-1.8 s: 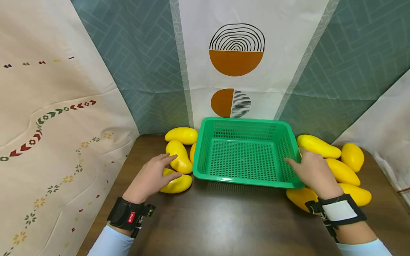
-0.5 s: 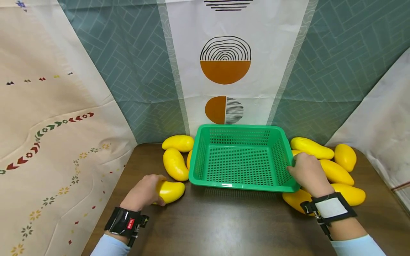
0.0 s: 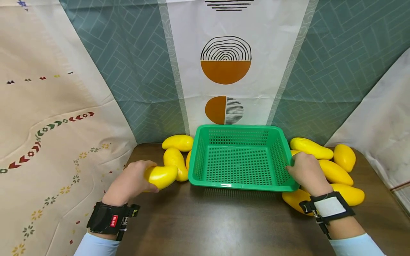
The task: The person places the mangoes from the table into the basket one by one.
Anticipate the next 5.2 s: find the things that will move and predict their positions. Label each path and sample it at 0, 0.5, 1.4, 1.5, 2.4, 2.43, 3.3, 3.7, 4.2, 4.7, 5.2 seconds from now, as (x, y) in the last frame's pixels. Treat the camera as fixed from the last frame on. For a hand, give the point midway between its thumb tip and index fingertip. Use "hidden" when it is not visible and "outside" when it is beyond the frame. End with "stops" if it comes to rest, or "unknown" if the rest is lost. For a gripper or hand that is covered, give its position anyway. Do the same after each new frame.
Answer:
large yellow mango: (160, 176) (201, 149) (224, 169) (224, 170) (224, 175) (224, 175) (220, 176) stops
large yellow mango: (176, 162) (176, 162) (176, 162) (176, 162) (176, 162) (176, 162) (176, 162) (176, 162) (168, 167) (165, 167) (163, 168)
left hand: (156, 178) (197, 152) (222, 170) (222, 172) (223, 175) (223, 175) (207, 152) (180, 144) (174, 158) (165, 158) (166, 165)

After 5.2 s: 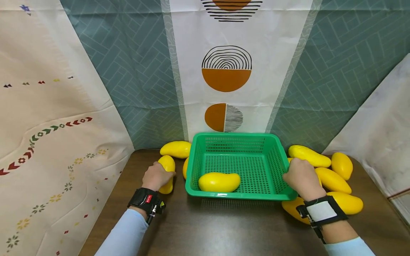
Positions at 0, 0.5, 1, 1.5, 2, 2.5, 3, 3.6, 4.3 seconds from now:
large yellow mango: (167, 174) (162, 163) (189, 146) (212, 146) (216, 152) (221, 157) (222, 162) (222, 165) (219, 166)
left hand: (164, 171) (160, 162) (186, 141) (210, 142) (214, 151) (219, 156) (219, 163) (220, 164) (218, 157)

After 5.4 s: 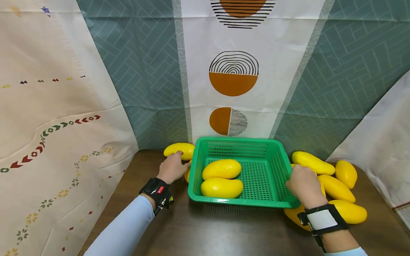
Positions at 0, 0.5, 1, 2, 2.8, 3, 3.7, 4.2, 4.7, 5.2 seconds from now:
small orange-yellow mango: (188, 174) (188, 171) (188, 172) (180, 180) (166, 172) (165, 169) (182, 148) (207, 144) (224, 148) (223, 152)
left hand: (185, 157) (189, 164) (191, 169) (180, 175) (167, 167) (165, 164) (181, 146) (206, 144) (222, 146) (222, 150)

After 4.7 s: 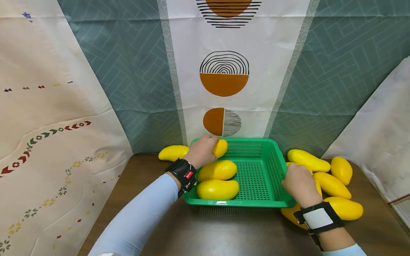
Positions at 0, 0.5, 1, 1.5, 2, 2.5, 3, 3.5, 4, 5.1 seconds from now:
small orange-yellow mango: (218, 149) (219, 151) (220, 151) (218, 151) (217, 152) (206, 152) stops
long yellow mango: (174, 153) (174, 153) (174, 153) (174, 153) (174, 153) (174, 153) (174, 153) (175, 153) (175, 152) (165, 159)
left hand: (216, 147) (217, 152) (216, 152) (215, 152) (214, 151) (201, 143) (175, 145) (173, 151) (177, 155) (164, 160)

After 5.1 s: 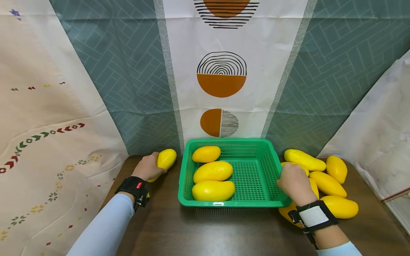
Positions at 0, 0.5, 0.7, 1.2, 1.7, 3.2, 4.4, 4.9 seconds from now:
long yellow mango: (163, 162) (160, 149) (167, 143) (211, 148) (243, 167) (249, 188) (244, 188) (244, 188)
left hand: (160, 162) (158, 149) (163, 143) (208, 148) (241, 166) (246, 191) (201, 157) (178, 168)

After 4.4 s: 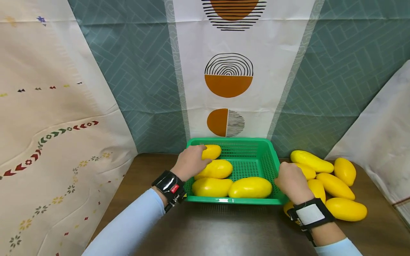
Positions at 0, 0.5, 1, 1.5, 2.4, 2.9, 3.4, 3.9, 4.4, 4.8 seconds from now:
small orange-yellow mango: (306, 171) (306, 171) (306, 171) (294, 170) (291, 171) (289, 168) (283, 148) (252, 141) (242, 151) (236, 155)
left hand: (207, 155) (185, 166) stops
right hand: (278, 180) (278, 180) (286, 166) (297, 170) (291, 172) (291, 169) (287, 150) (256, 143) (245, 154) (239, 158)

